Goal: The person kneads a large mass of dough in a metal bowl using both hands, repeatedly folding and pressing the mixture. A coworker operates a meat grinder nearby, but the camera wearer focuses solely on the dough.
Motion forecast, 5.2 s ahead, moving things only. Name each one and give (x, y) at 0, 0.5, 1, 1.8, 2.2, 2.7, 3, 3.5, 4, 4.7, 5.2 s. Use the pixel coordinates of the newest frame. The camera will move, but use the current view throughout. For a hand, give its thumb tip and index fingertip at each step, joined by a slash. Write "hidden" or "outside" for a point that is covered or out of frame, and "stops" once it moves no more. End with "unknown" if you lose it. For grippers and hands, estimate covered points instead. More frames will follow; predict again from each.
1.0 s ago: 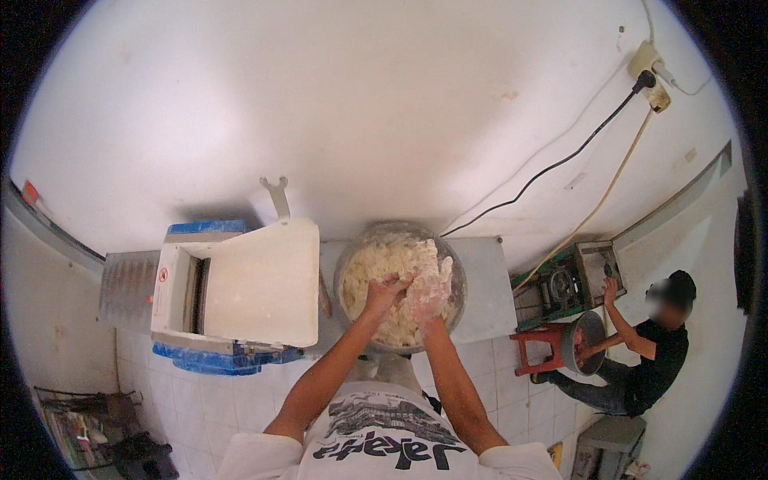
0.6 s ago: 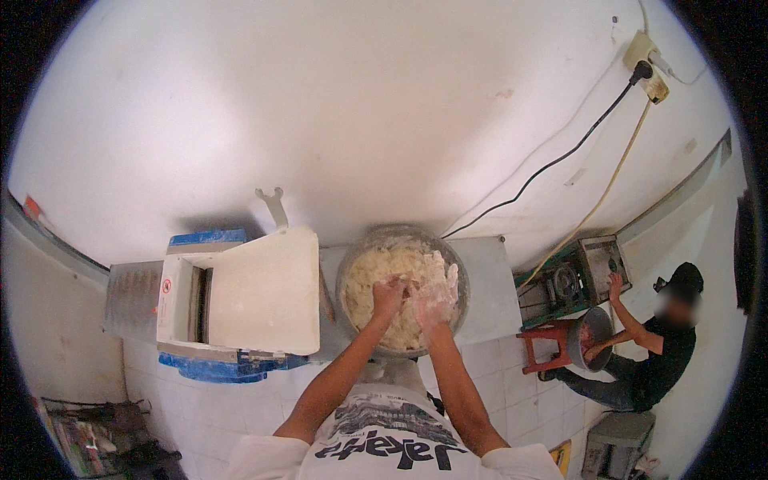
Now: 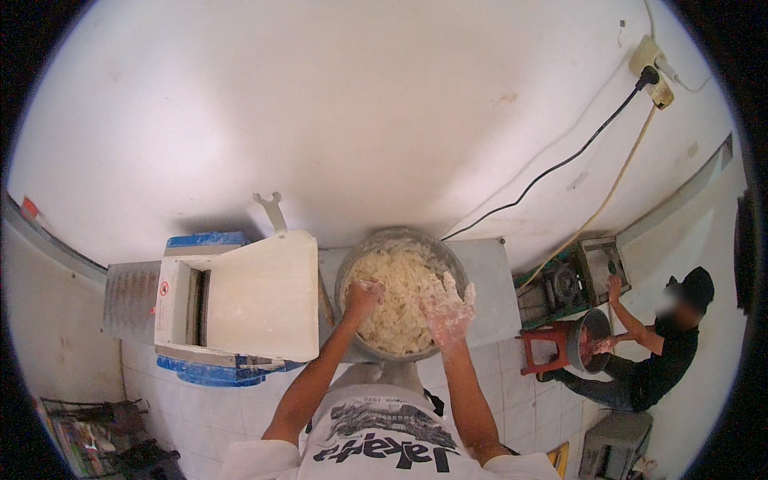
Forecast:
left hand: (382, 281)/(379, 290) (386, 291)/(386, 284) (391, 291)/(386, 289) (405, 302)/(404, 296) (406, 284)/(406, 284) (419, 293)/(421, 287) (397, 274)/(405, 276) (432, 283)/(433, 287) (425, 287)/(421, 288) (393, 271)/(392, 277) (409, 294)/(408, 279)
right hand: (473, 289)/(444, 273) (475, 293)/(446, 278) (475, 294)/(445, 279) (475, 297)/(445, 281) (465, 283)/(433, 267) (465, 286)/(434, 270) (451, 285)/(436, 264) (424, 289)/(439, 270) (425, 288)/(430, 268) (465, 294)/(433, 279) (480, 304)/(448, 286)

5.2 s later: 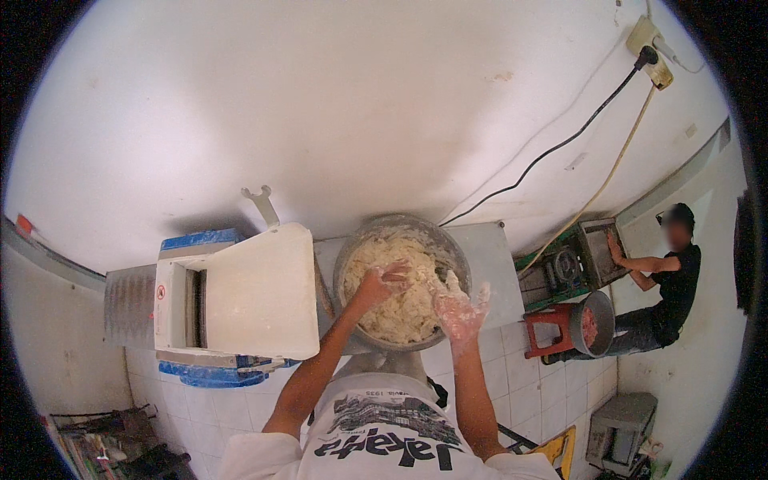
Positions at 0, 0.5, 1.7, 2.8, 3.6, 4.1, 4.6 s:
left hand: (406, 281)/(405, 267) (404, 262)/(403, 265) (397, 283)/(399, 284) (396, 275)/(396, 277) (408, 284)/(410, 276) (390, 278)/(390, 265) (394, 268)/(400, 269)
right hand: (480, 289)/(446, 271) (473, 283)/(433, 266) (394, 328)/(391, 315) (409, 341)/(407, 325) (434, 298)/(420, 281) (467, 292)/(432, 282) (456, 291)/(419, 282)

